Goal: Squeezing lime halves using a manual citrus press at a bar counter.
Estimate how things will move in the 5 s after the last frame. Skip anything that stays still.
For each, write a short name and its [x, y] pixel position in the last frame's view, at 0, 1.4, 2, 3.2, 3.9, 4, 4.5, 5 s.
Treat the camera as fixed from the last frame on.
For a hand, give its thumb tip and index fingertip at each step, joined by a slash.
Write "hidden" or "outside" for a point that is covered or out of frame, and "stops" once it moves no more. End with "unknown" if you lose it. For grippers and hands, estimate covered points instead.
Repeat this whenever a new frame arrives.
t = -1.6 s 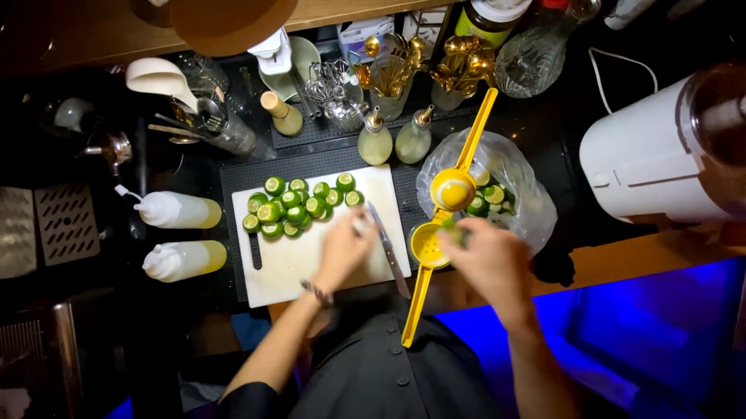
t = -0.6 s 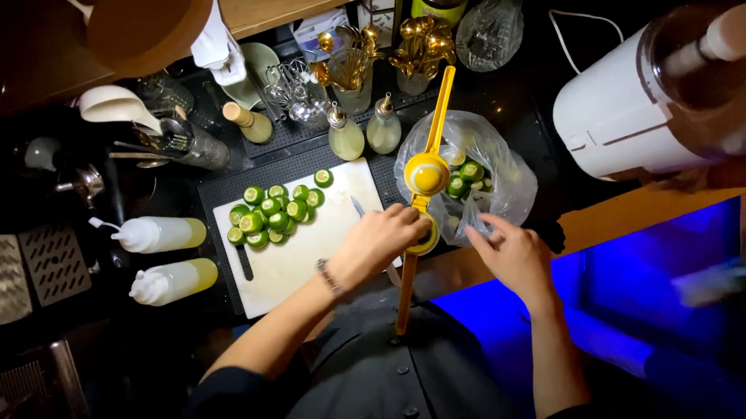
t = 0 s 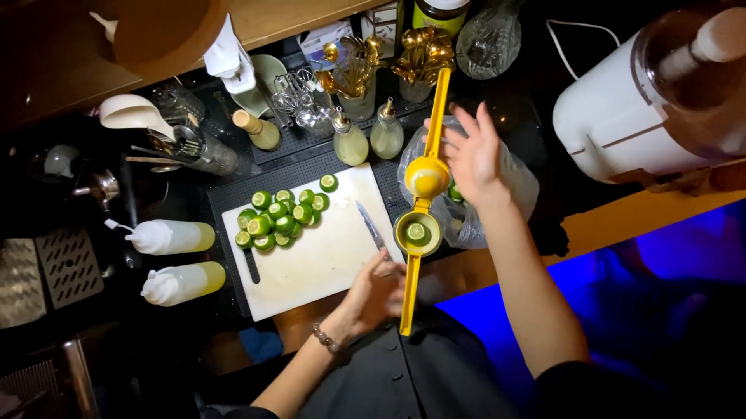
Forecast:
yellow citrus press: [422, 206] [422, 229] [425, 203] [427, 202] [430, 204] [433, 208] [437, 226] [436, 231]
left hand: [379, 245]/[399, 266] [435, 261]/[414, 283] [412, 255]/[416, 276] [416, 238]/[416, 235] [393, 217]/[402, 216] [381, 223]/[398, 244] [453, 247]/[443, 271] [447, 246]/[430, 277]
right hand: [485, 108]/[454, 109] [390, 312]/[412, 327] [407, 233]/[429, 230] [468, 221]/[481, 207] [491, 95]/[473, 100] [508, 105]/[481, 91] [429, 306]/[421, 310] [420, 296]/[414, 311]

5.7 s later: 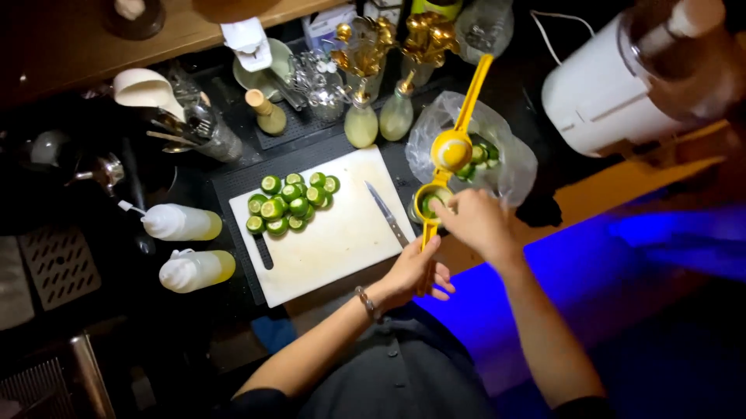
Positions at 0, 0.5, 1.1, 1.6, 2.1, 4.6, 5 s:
yellow citrus press: [441, 182] [440, 170] [440, 170] [440, 170] [451, 196] [438, 214] [454, 208]
lime half: [432, 205] [454, 189] hidden hidden hidden hidden hidden
left hand: [436, 238]/[442, 239] [354, 196]/[341, 187] [391, 207]/[399, 184] [428, 211]/[438, 199] [436, 220]/[451, 237] [415, 257]/[431, 248] [430, 248]/[449, 241]
right hand: [429, 202]/[443, 202] [447, 198]/[462, 188] [486, 203]/[499, 194] [471, 123]/[482, 108] [466, 228]/[468, 252] unknown

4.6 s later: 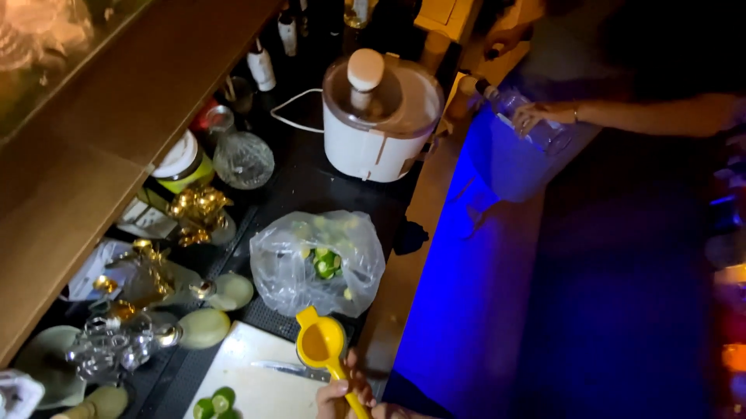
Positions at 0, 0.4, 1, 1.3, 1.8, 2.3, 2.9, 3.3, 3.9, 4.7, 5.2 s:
yellow citrus press: [323, 346] [321, 347] [320, 350] [322, 349] [325, 351] [304, 321] [300, 325] [300, 325] [300, 325] [306, 320] [329, 348]
lime half: outside outside outside outside outside outside outside outside [278, 381] [328, 334] [328, 334]
left hand: [344, 387]/[351, 360] [345, 374]/[356, 348] [349, 362]/[359, 347] [344, 365]/[357, 352] [322, 350]/[351, 352] [335, 352]/[348, 370] [296, 373]/[309, 368] outside [322, 347]/[310, 325] [316, 351]/[312, 338] [347, 350]/[367, 358]

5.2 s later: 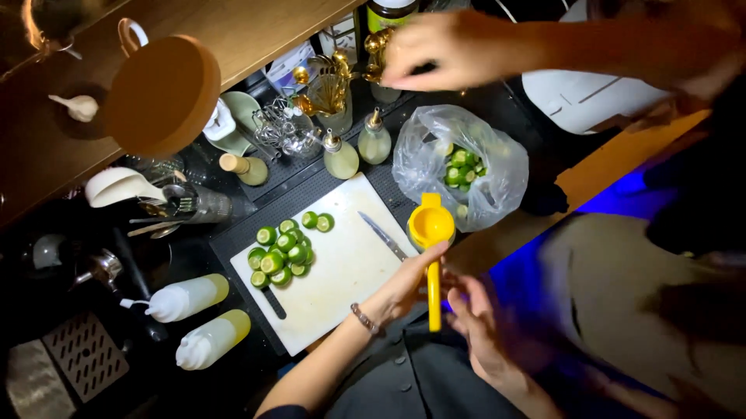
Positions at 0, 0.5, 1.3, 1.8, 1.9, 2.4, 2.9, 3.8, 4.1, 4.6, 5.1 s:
yellow citrus press: [432, 232] [430, 231] [413, 233] [417, 197] [415, 198] [413, 200] [413, 200] [418, 235] [429, 242] [426, 232] [425, 233]
left hand: [438, 246]/[446, 265] [443, 243]/[448, 267] [421, 253]/[434, 261] [421, 252]/[426, 264] [408, 245]/[413, 265] [314, 228]/[309, 214] [408, 237]/[414, 218] [404, 253]/[430, 268] [431, 259]/[434, 272] [445, 260]/[448, 272] [437, 258]/[441, 285]
right hand: [453, 291]/[455, 277] [434, 290]/[432, 312] [460, 238]/[433, 248] [407, 231]/[432, 228] [406, 234]/[426, 229] [481, 178]/[494, 167] [466, 184]/[472, 177] [436, 251]/[453, 273] [399, 314]/[400, 325] [428, 303]/[425, 303] [431, 292]/[441, 316]

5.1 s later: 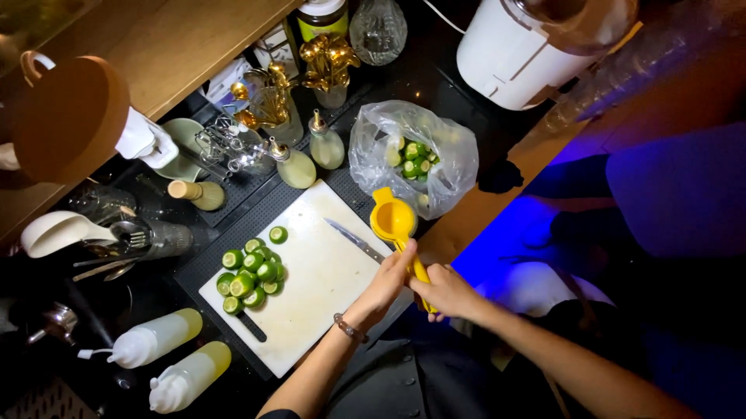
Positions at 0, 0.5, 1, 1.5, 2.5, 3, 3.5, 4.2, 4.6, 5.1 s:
yellow citrus press: [395, 223] [380, 192] [386, 197] [386, 197] [378, 212] [400, 215] [393, 216] [394, 212] [377, 192] [376, 197]
lime half: [277, 235] [277, 235] [277, 235] [278, 235] [384, 229] hidden hidden hidden [388, 215] [402, 193]
left hand: [412, 245]/[421, 271] [409, 249]/[414, 258] [390, 253]/[398, 253] [288, 240]/[276, 229] [363, 257]/[393, 267] [431, 244]/[422, 242] [416, 241]/[413, 264] [410, 246]/[422, 246] [414, 249]/[421, 251] [397, 252]/[407, 263]
right hand: [413, 280]/[427, 301] [395, 224]/[402, 216] [388, 232]/[404, 220] [432, 173]/[443, 147] [395, 104]/[362, 114] [430, 273]/[417, 269] [413, 276]/[420, 298] [424, 271]/[449, 290] [383, 214]/[397, 210] [398, 213]/[410, 202]

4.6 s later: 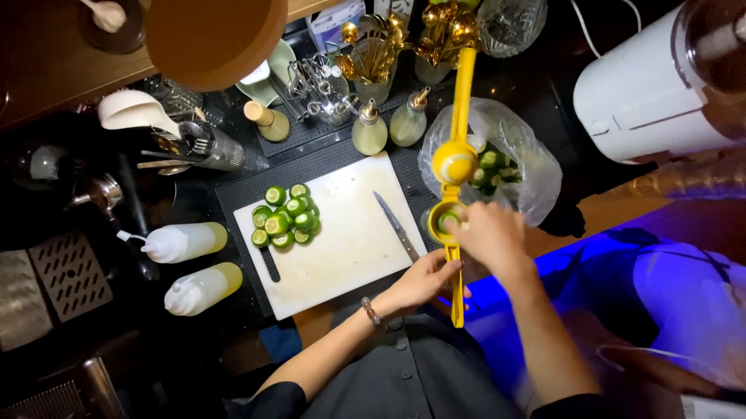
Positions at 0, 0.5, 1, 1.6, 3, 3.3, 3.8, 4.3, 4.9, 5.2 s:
yellow citrus press: [450, 194] [447, 199] [449, 205] [449, 205] [470, 226] [466, 224] [472, 222] [469, 191] [475, 194] [475, 194]
lime half: [449, 220] [472, 205] hidden hidden hidden hidden hidden hidden hidden hidden
lime half: [304, 221] [304, 221] [301, 224] hidden hidden hidden hidden [462, 217] [511, 190] hidden
left hand: [460, 264]/[464, 267] [443, 260]/[445, 272] [312, 224]/[290, 226] [445, 236]/[440, 235] [502, 263]/[487, 270] [490, 255]/[484, 275] [471, 253]/[474, 260] [473, 258]/[476, 259] [317, 239]/[315, 243] [300, 236]/[276, 227]
right hand: [446, 219]/[460, 219] [462, 223]/[476, 217] [479, 227]/[496, 213] [486, 248]/[499, 231] [473, 311]/[463, 299] [474, 297]/[472, 308] [477, 289]/[482, 306] [457, 218]/[474, 219] [504, 205]/[523, 203] [529, 215]/[531, 213]

